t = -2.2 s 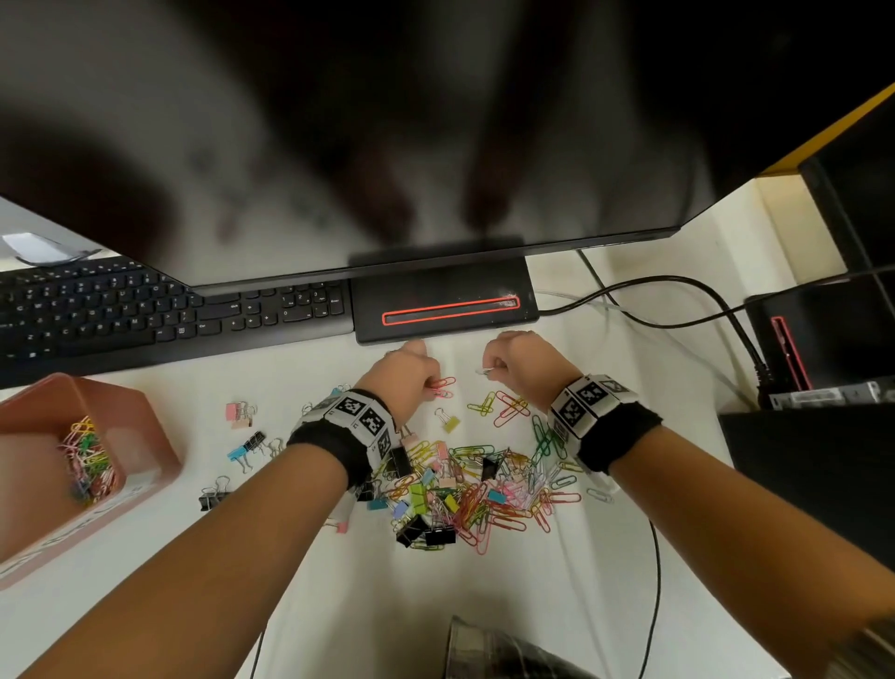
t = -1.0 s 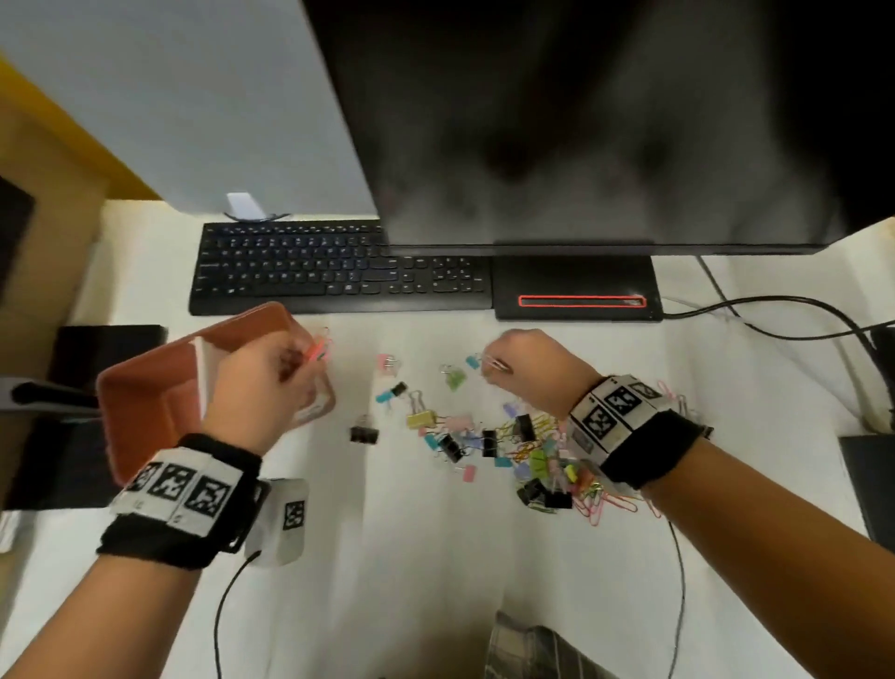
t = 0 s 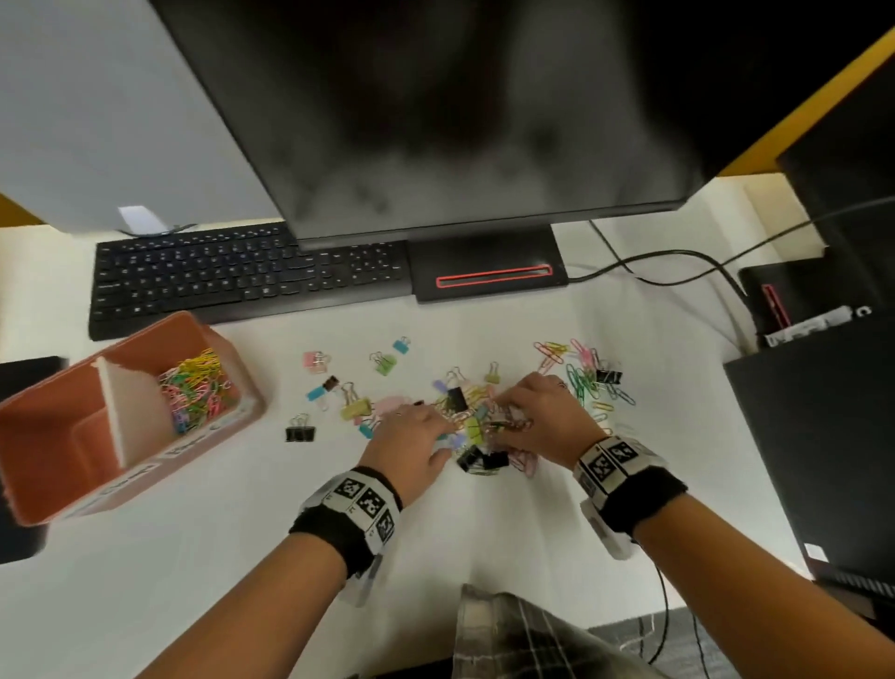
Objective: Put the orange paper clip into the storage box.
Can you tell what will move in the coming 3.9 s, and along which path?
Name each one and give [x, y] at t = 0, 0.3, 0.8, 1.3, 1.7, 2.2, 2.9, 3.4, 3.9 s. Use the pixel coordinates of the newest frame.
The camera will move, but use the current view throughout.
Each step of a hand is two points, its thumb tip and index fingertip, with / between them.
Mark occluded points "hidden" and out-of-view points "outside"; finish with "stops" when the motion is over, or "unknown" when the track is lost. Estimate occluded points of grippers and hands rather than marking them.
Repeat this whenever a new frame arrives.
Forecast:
black binder clip: [456, 399] [456, 399] [449, 388] [411, 370] stops
orange paper clip: hidden hidden hidden hidden [511, 390] [500, 364] hidden hidden hidden
left hand: [448, 445]/[454, 428] [421, 432]/[430, 418] [462, 395]/[457, 376] [465, 422]/[452, 392] [453, 399]/[452, 393] [434, 375]/[441, 366] [99, 385]/[112, 363] [417, 423]/[425, 407] [457, 427]/[480, 386]
right hand: [493, 439]/[496, 404] [531, 400]/[526, 372] [546, 357]/[548, 329] [521, 392]/[511, 357] [524, 383]/[515, 386] [506, 364]/[504, 360] [118, 357]/[123, 345] [506, 418]/[502, 406] [544, 440]/[526, 388]

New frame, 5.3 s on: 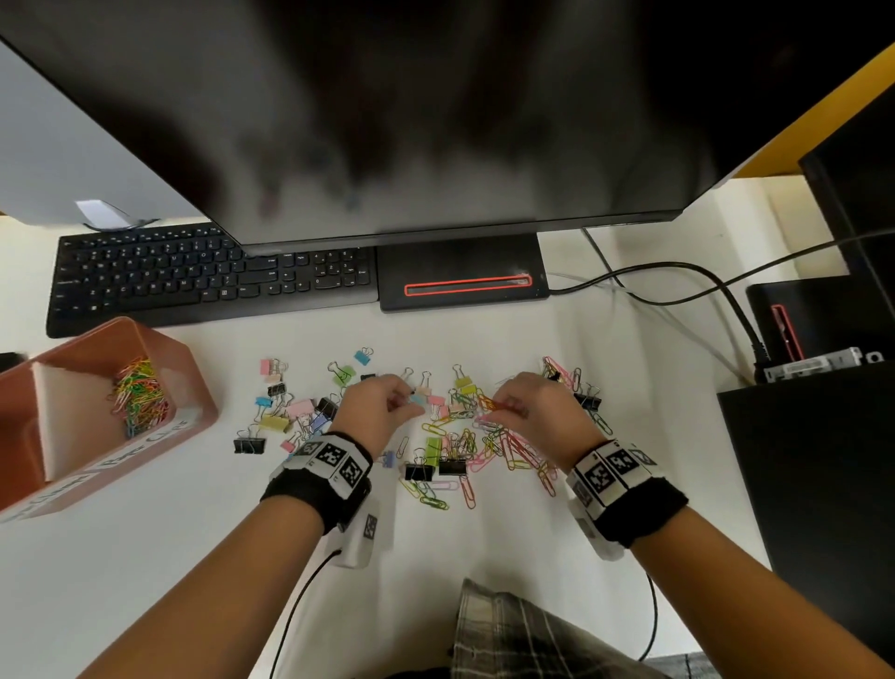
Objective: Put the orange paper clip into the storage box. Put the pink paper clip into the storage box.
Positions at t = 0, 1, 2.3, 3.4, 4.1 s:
black binder clip: [452, 466] [452, 466] [452, 466] [447, 466] [486, 373]
black binder clip: [418, 472] [418, 472] [418, 472] [418, 472] [408, 437]
left hand: [420, 406]/[410, 396] [392, 419]/[392, 408] [383, 422]/[382, 430] [337, 459]/[345, 426] [414, 449]/[413, 432]
right hand: [483, 418]/[498, 415] [477, 411]/[477, 401] [466, 399]/[468, 399] [407, 491]/[414, 430] [480, 387]/[478, 367]

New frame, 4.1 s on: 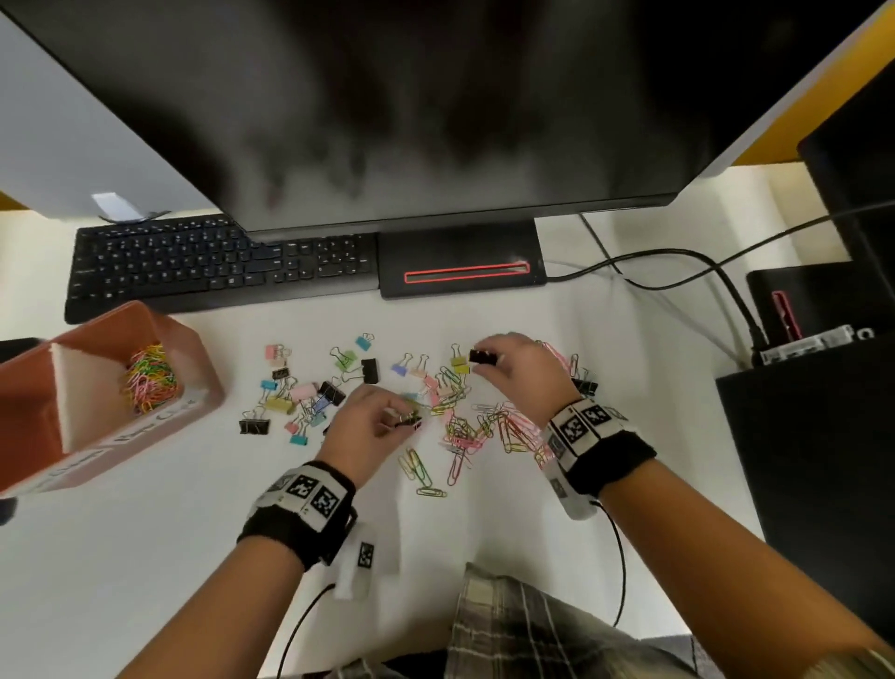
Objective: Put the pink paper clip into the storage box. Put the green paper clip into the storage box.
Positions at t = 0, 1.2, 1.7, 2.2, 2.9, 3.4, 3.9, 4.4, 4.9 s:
black binder clip: [484, 357] [482, 339] stops
pink and assorted paper clips: hidden [483, 394] [454, 421] [437, 396] [98, 353] hidden hidden hidden hidden
left hand: [412, 429]/[411, 413] [425, 487]/[425, 488] [417, 450]/[423, 437] [405, 439]/[416, 437] [41, 355]/[70, 340] [375, 446]/[383, 424] [401, 416]/[402, 400] [396, 432]/[392, 423] [403, 426]/[415, 419]
right hand: [476, 369]/[475, 350] [476, 403]/[482, 400] [462, 425]/[463, 425] [449, 401]/[453, 403] [94, 358]/[106, 331] [455, 403]/[441, 391] [442, 366]/[442, 363] [453, 393]/[437, 390] [448, 396]/[441, 394]

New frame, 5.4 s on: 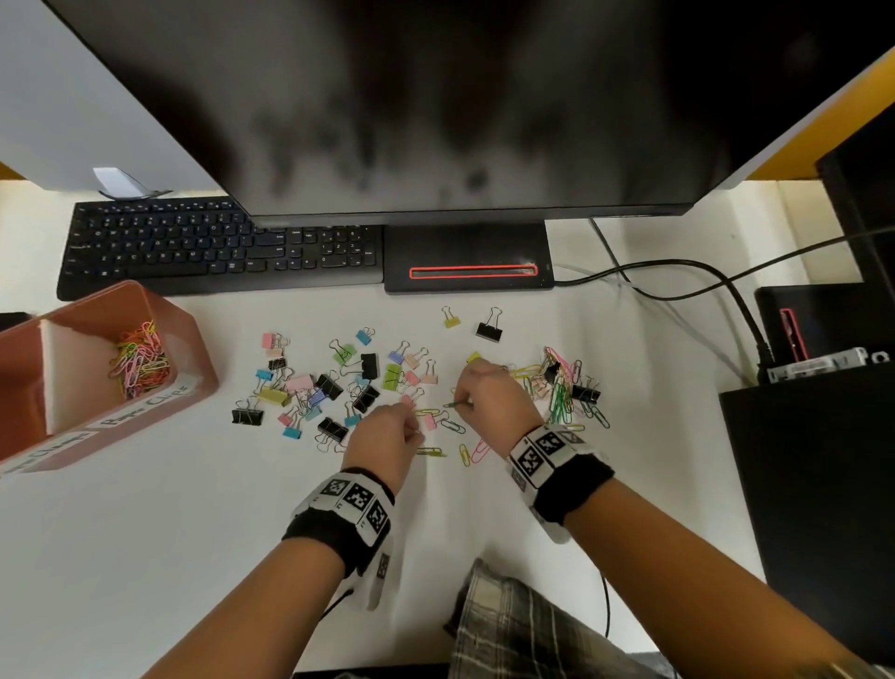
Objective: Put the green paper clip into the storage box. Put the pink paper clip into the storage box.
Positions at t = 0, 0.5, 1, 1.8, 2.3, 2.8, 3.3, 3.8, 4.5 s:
green and yellow paper clips: [456, 405] [455, 422] [453, 426] [456, 452] [437, 454] [431, 444] [118, 338] hidden hidden
yellow paper clips: hidden hidden hidden [402, 449] [405, 445] [267, 398] [86, 337] hidden hidden
left hand: [417, 430]/[415, 426] [386, 445]/[409, 433] [419, 410]/[430, 407] [395, 467]/[405, 437] [395, 450]/[397, 451] [379, 458]/[407, 442] [67, 344]/[64, 348] [266, 402]/[276, 392] [403, 409]/[411, 414]
right hand: [464, 401]/[462, 407] [461, 417]/[456, 419] [470, 424]/[456, 421] [462, 456]/[459, 445] [457, 448]/[442, 445] [443, 438]/[441, 445] [121, 343]/[120, 343] [329, 421]/[320, 403] [511, 431]/[513, 416]

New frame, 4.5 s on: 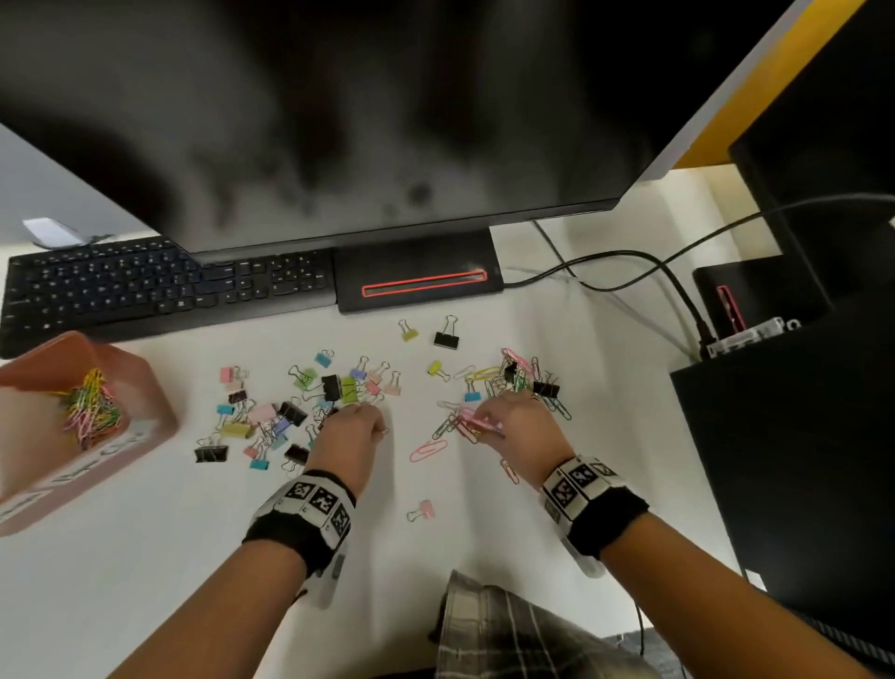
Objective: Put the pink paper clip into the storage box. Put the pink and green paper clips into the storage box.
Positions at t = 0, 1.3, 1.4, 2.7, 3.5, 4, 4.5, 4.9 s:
bunch of pink paper clips: [478, 421] [495, 402] [490, 409] [16, 395] hidden hidden hidden hidden
pink and green paper clips: hidden hidden hidden hidden hidden [521, 406] [527, 416] [556, 416]
left hand: [368, 426]/[378, 431] [458, 451]/[471, 431] [462, 448]/[469, 439] [16, 416]/[32, 409] [471, 418]/[452, 390] [448, 404]/[448, 404] [447, 403]/[449, 408] [503, 452]/[500, 447]
right hand: [476, 435]/[478, 420] [495, 409]/[499, 406] [493, 414]/[495, 411] outside/[7, 369] [523, 488]/[533, 432] [512, 435]/[516, 385] [528, 424]/[523, 421] [556, 426]/[549, 400]

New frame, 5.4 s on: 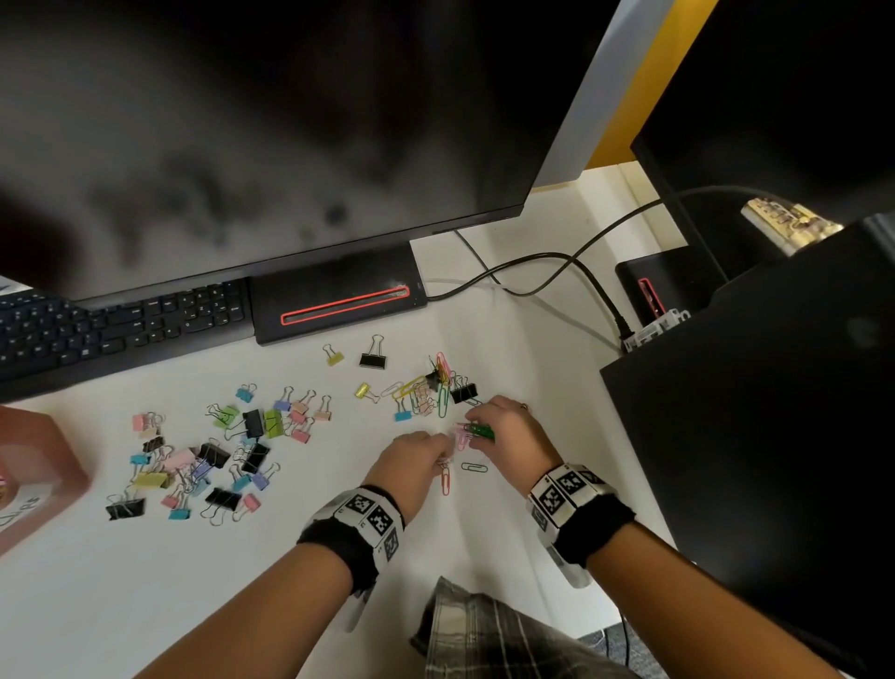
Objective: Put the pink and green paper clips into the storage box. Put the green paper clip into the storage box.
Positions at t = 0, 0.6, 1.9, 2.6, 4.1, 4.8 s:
pink and green paper clips: [477, 431] [475, 430] [458, 435] outside hidden hidden
black binder clip: [464, 393] [464, 393] [464, 393] [464, 393] [482, 381] [498, 369]
small black binder clip: [434, 379] [434, 379] [434, 379] hidden [394, 363] [342, 374]
left hand: [442, 459]/[449, 452] [402, 441]/[404, 438] [388, 385]/[391, 386] outside [400, 365]/[402, 357] [417, 394]/[418, 393]
right hand: [471, 440]/[468, 419] [460, 435]/[461, 423] [446, 430]/[461, 437] outside [483, 370]/[483, 372] [474, 405]/[445, 388]

